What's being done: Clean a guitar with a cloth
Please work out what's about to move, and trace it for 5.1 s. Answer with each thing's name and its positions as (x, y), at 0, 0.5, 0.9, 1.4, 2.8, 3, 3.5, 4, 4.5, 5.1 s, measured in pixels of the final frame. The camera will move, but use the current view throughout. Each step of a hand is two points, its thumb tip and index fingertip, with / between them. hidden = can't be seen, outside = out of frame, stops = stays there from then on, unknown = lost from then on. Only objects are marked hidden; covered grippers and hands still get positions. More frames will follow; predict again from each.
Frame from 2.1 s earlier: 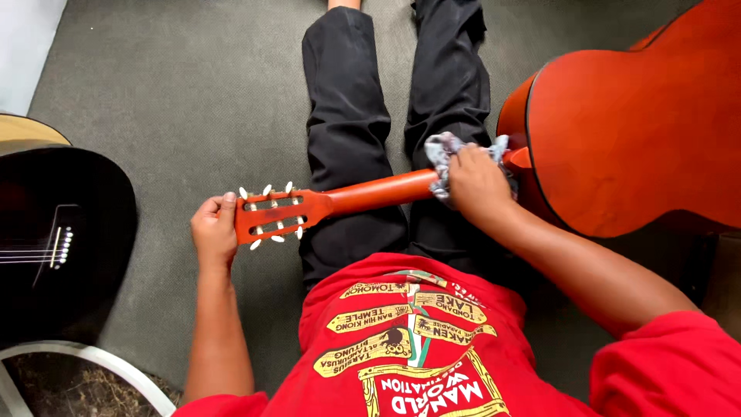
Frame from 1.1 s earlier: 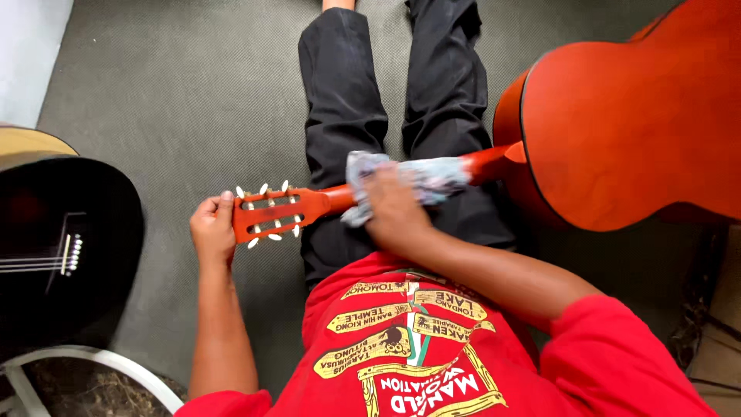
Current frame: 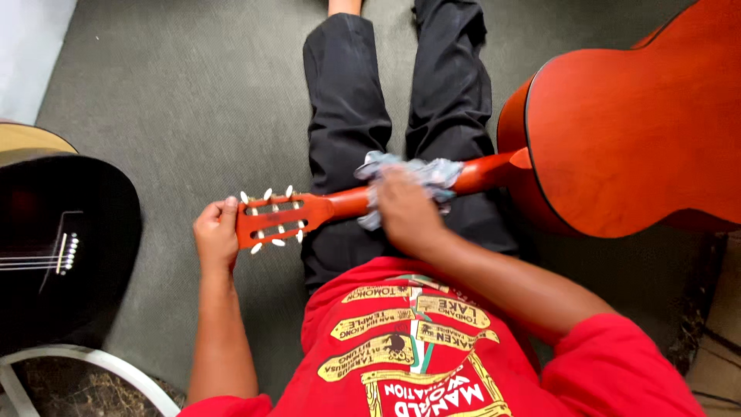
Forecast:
blue-grey patterned cloth: (405, 182) (391, 180) (415, 173) (344, 190) (409, 173) (345, 189) (441, 165) (419, 175) (343, 196) (427, 169)
right hand: (384, 204)/(376, 183) (361, 217)/(356, 194) (404, 206)/(395, 184) (326, 222)/(311, 203) (390, 205)/(384, 179) (330, 229)/(309, 203) (420, 203)/(423, 167) (403, 209)/(402, 177) (329, 244)/(310, 215) (400, 209)/(401, 172)

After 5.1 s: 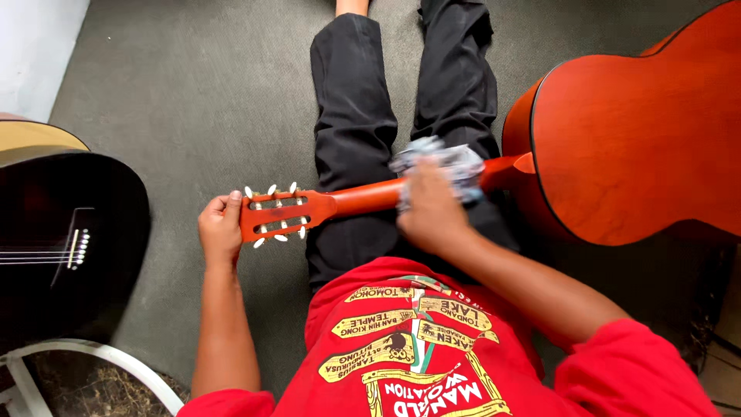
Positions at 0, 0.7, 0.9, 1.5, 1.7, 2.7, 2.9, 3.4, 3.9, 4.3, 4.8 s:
blue-grey patterned cloth: (438, 169) (462, 168) (384, 179) (456, 169) (387, 178) (385, 177) (454, 170) (367, 184) (436, 171) (399, 173) (366, 178)
right hand: (410, 208)/(412, 172) (448, 198)/(443, 169) (361, 232)/(345, 201) (445, 203)/(441, 169) (368, 223)/(350, 198) (380, 213)/(365, 189) (456, 191)/(448, 165) (358, 225)/(337, 206) (417, 203)/(410, 181) (388, 207)/(378, 188) (347, 222)/(333, 199)

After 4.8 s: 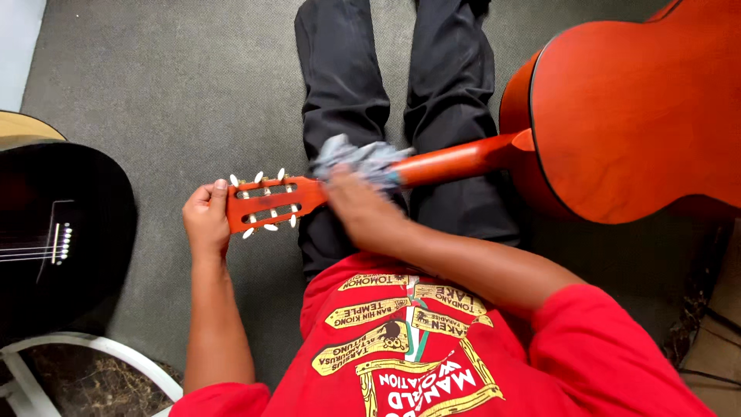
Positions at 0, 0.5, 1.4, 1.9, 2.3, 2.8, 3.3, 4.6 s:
blue-grey patterned cloth: (361, 162) (453, 149) (459, 148) (393, 157) (450, 146) (449, 145) (447, 151) (634, 199)
right hand: (342, 209)/(327, 185) (460, 169)/(453, 142) (455, 180)/(449, 156) (373, 189)/(364, 169) (458, 168)/(457, 145) (454, 166)/(445, 144) (453, 159)/(453, 156) (652, 178)/(652, 187)

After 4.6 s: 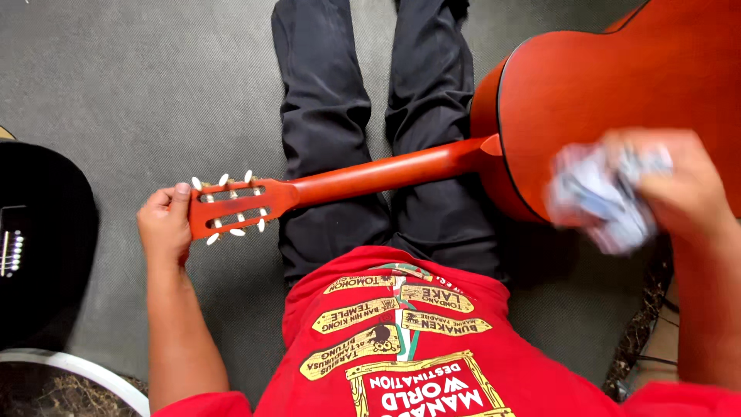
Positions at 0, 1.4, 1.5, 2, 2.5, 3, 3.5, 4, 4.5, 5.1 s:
red-orange classical guitar: (575, 127) (484, 191) (477, 185) (463, 179) (460, 154) (456, 161) (448, 159) (451, 160) (453, 166) (453, 167)
blue-grey patterned cloth: (602, 195) (504, 311) (500, 306) (512, 194) (406, 168) (398, 182) (388, 195) (381, 191) (409, 88) (412, 84)
left hand: (183, 185)/(191, 195) (56, 168)/(56, 175) (52, 162)/(51, 169) outside/(28, 126) (338, 151)/(331, 143) (339, 146)/(327, 149) (331, 147)/(322, 157) (332, 148)/(326, 150) stops
right hand: (619, 174)/(618, 183) (520, 271)/(478, 271) (515, 264)/(474, 267) (507, 197)/(502, 171) (412, 196)/(388, 180) (415, 208)/(383, 195) (403, 242)/(369, 226) (390, 223)/(358, 212) (424, 111)/(393, 74) (415, 107)/(398, 76)

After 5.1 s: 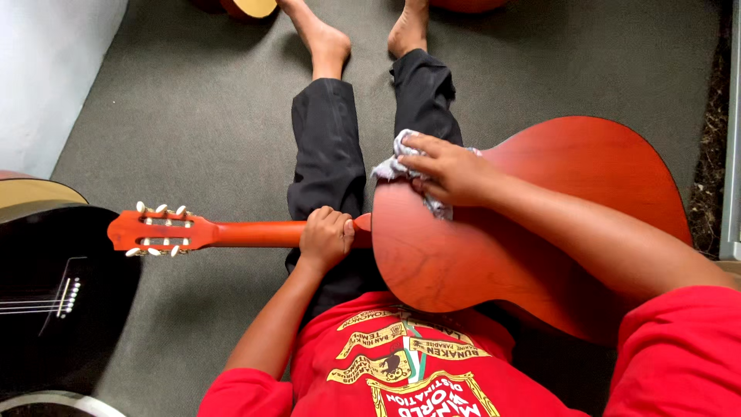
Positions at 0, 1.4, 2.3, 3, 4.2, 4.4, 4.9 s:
blue-grey patterned cloth: (412, 167) (417, 153) (404, 164) (409, 155) (401, 257) (408, 161) (402, 265)
right hand: (416, 184)/(400, 162) (425, 169)/(409, 148) (416, 182)/(391, 167) (406, 169)/(393, 151) (408, 286)/(385, 280) (413, 180)/(396, 162) (415, 294)/(389, 286)

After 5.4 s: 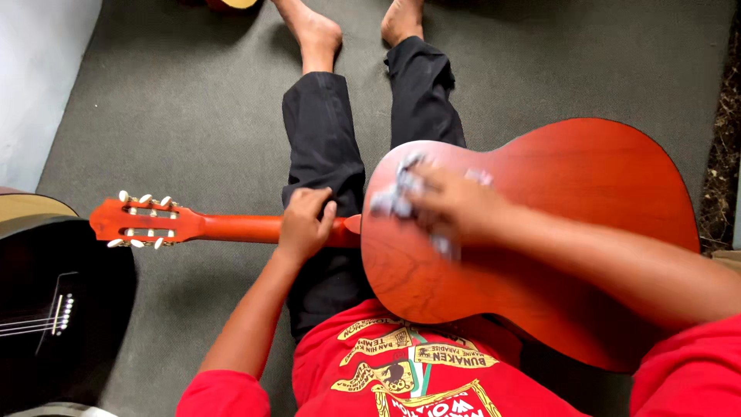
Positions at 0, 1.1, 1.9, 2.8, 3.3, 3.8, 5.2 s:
blue-grey patterned cloth: (415, 197) (385, 240) (440, 201) (418, 142) (390, 257) (386, 234) (426, 180)
left hand: (331, 204)/(330, 191) (345, 162)/(307, 138) stops
right hand: (425, 223)/(402, 198) (391, 263)/(374, 247) (448, 225)/(431, 206) (424, 159)/(413, 136) (396, 291)/(382, 277) (394, 259)/(379, 246) (437, 208)/(414, 190)

